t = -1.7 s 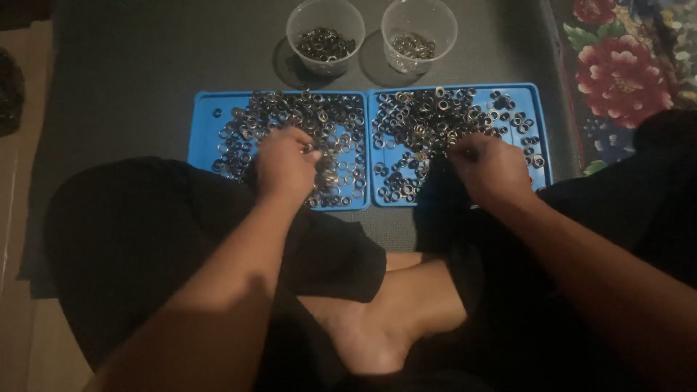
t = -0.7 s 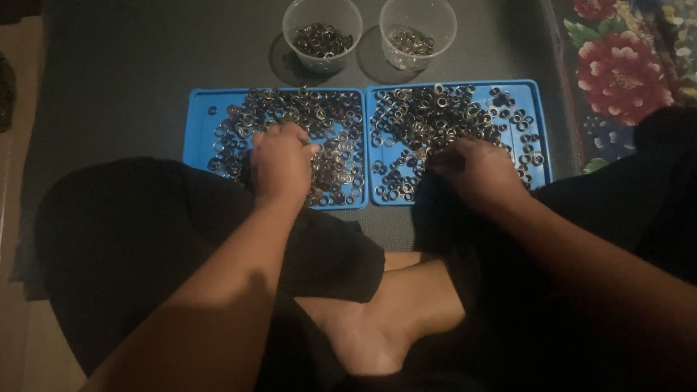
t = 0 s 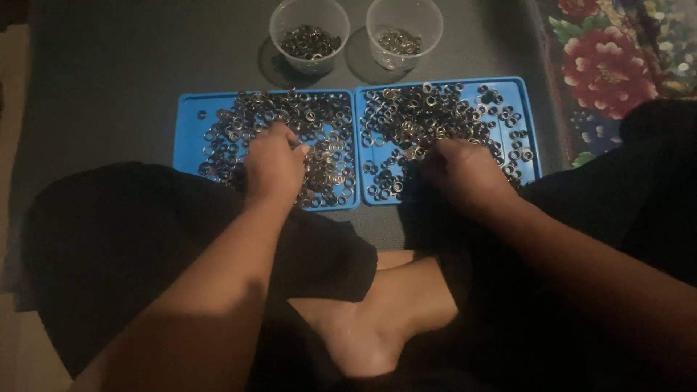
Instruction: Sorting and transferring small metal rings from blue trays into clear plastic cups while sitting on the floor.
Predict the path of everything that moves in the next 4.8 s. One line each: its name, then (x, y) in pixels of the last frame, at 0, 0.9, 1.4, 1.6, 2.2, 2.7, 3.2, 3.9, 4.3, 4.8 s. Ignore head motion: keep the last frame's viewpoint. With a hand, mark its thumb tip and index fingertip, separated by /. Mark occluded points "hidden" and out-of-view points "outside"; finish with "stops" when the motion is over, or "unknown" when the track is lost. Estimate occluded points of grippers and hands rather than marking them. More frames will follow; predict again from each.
handful of dark metal rings: (295, 144) (299, 147) hidden hidden hidden hidden hidden (299, 159) stops
handful of dark metal rings: hidden (450, 155) (447, 156) (446, 157) (448, 162) (444, 166) stops
left hand: (303, 148)/(291, 145) (310, 152)/(298, 153) (282, 141)/(282, 144) (300, 157)/(290, 155) (298, 151)/(291, 148) (308, 158)/(295, 157) (296, 146)/(292, 148) (316, 171)/(304, 165) (309, 157)/(299, 154) (296, 150)/(294, 135)
right hand: (431, 173)/(432, 164) (440, 164)/(437, 154) (432, 179)/(432, 171) (434, 165)/(437, 160) (435, 183)/(443, 165) (436, 184)/(435, 169) (448, 142)/(463, 148) (432, 175)/(439, 170) (436, 181)/(437, 172) (429, 176)/(434, 167)

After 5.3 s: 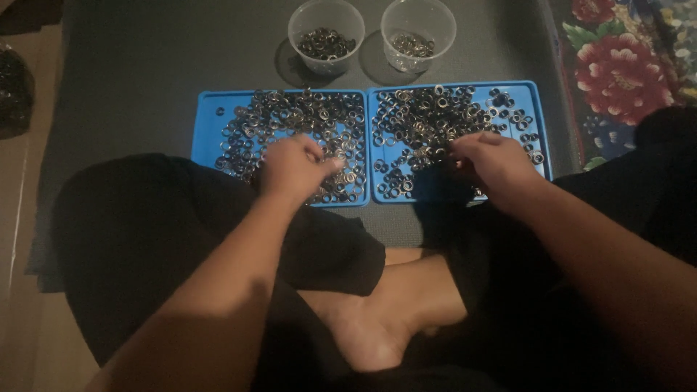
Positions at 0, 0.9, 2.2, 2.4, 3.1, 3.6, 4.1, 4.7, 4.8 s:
handful of dark metal rings: (313, 157) hidden hidden hidden hidden (309, 149) (295, 141) (301, 145) (304, 147)
handful of dark metal rings: (463, 163) (466, 159) hidden hidden hidden hidden (473, 152) (477, 159) (475, 161)
left hand: (336, 166)/(321, 160) (294, 134)/(296, 136) (323, 151)/(323, 150) (314, 143)/(313, 147) (341, 176)/(327, 173) (327, 152)/(319, 151) (302, 141)/(306, 142) (314, 145)/(306, 146) (316, 153)/(311, 148)
right hand: (446, 145)/(449, 148) (452, 166)/(454, 157) (440, 186)/(439, 177) (449, 174)/(454, 172) (461, 182)/(461, 183) (460, 156)/(464, 154) (460, 154)/(466, 154) (474, 144)/(477, 146) (473, 146)/(478, 145)

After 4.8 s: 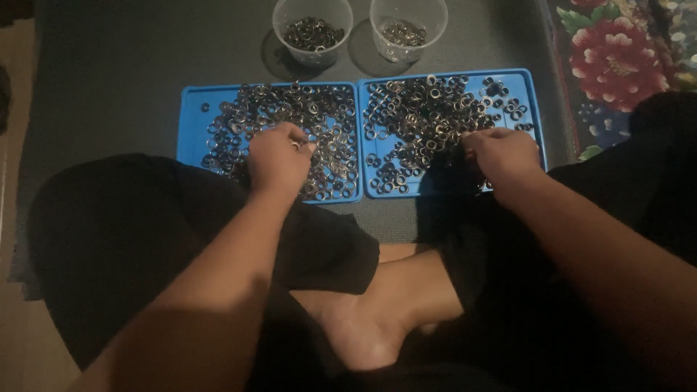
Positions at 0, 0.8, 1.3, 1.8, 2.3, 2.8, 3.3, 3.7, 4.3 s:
handful of dark metal rings: (296, 144) (296, 138) (300, 142) (304, 145) (317, 158) (321, 150) (323, 108) (313, 26) hidden
handful of dark metal rings: (470, 155) (455, 151) (452, 152) (449, 154) (435, 156) (407, 113) (378, 69) (357, 37) hidden
left hand: (309, 149)/(303, 145) (314, 138)/(303, 137) (291, 136)/(296, 132) (325, 145)/(310, 148) (333, 172)/(327, 165) (328, 157)/(332, 150) (330, 114)/(333, 106) (314, 26)/(316, 25) (300, 34)/(301, 40)
right hand: (468, 140)/(473, 139) (442, 161)/(447, 151) (464, 143)/(472, 141) (440, 168)/(443, 161) (427, 165)/(424, 155) (440, 157)/(429, 155) (405, 149)/(402, 146) (340, 49)/(350, 43) (332, 21)/(313, 4)

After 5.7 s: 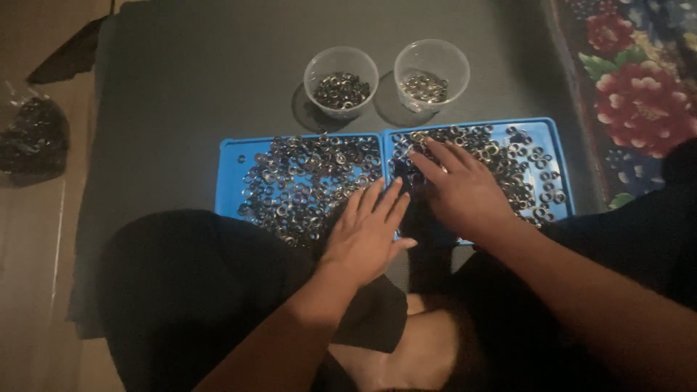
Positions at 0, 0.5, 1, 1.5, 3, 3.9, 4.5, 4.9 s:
pile of dark metal rings: (490, 169) (490, 160) (492, 165) (492, 163) (480, 212) stops
left hand: (415, 240)/(405, 195) (413, 234)/(399, 189) (415, 235)/(402, 191) (418, 238)/(408, 192) (414, 188)/(409, 187) (412, 200)/(406, 190) (406, 200)/(400, 199) (405, 203)/(395, 191)
right hand: (430, 185)/(411, 154) (435, 189)/(432, 184) (426, 198)/(416, 166) (433, 220)/(447, 179) (446, 188)/(437, 175) (450, 170)/(460, 164) (455, 178)/(452, 172) (445, 179)/(449, 177)

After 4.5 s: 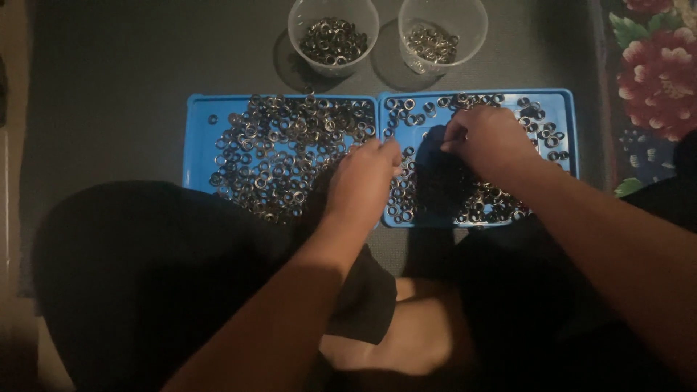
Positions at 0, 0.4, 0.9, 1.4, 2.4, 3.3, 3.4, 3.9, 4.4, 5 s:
small bunch of metal rings: (460, 135) hidden hidden hidden hidden hidden hidden hidden (470, 168) (471, 168)
small bunch of metal rings: hidden hidden hidden hidden hidden (367, 134) (359, 133) (287, 143) (317, 154) (340, 132)
left hand: (400, 170)/(394, 168) (399, 172)/(389, 158) (393, 152)/(384, 154) (384, 145)/(385, 142) (389, 147)/(384, 131) (368, 134)/(379, 130) (363, 137)/(367, 133) (291, 143)/(290, 136) (325, 165)/(317, 158) (349, 138)/(347, 137)
right hand: (454, 148)/(452, 140) (443, 147)/(447, 145) (446, 129)/(446, 132) (439, 114)/(449, 111) (441, 124)/(444, 127) (415, 155)/(421, 143) (400, 156)/(409, 143) (409, 147)/(414, 147) (457, 157)/(458, 158) (458, 158)/(455, 152)

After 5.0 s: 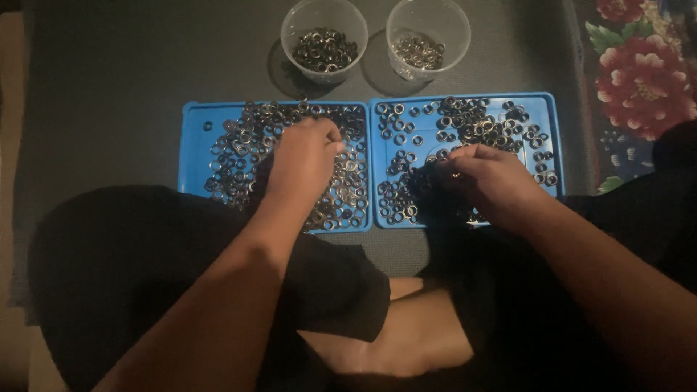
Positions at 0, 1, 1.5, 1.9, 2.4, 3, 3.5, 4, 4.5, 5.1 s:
small bunch of metal rings: (329, 140) (323, 143) (320, 144) (339, 147) (326, 147) (340, 159) (335, 150) (331, 141) (329, 137) hidden
left hand: (338, 146)/(335, 146) (341, 143)/(348, 155) (333, 148)/(329, 145) (344, 156)/(349, 147) (342, 153)/(338, 148) (361, 172)/(353, 163) (339, 151)/(340, 143) (342, 145)/(330, 145) (338, 145)/(322, 138) (332, 142)/(328, 137)
right hand: (442, 164)/(440, 159) (448, 166)/(445, 158) (444, 159)/(433, 154) (447, 183)/(431, 173) (458, 151)/(438, 146) (457, 145)/(445, 148) stops

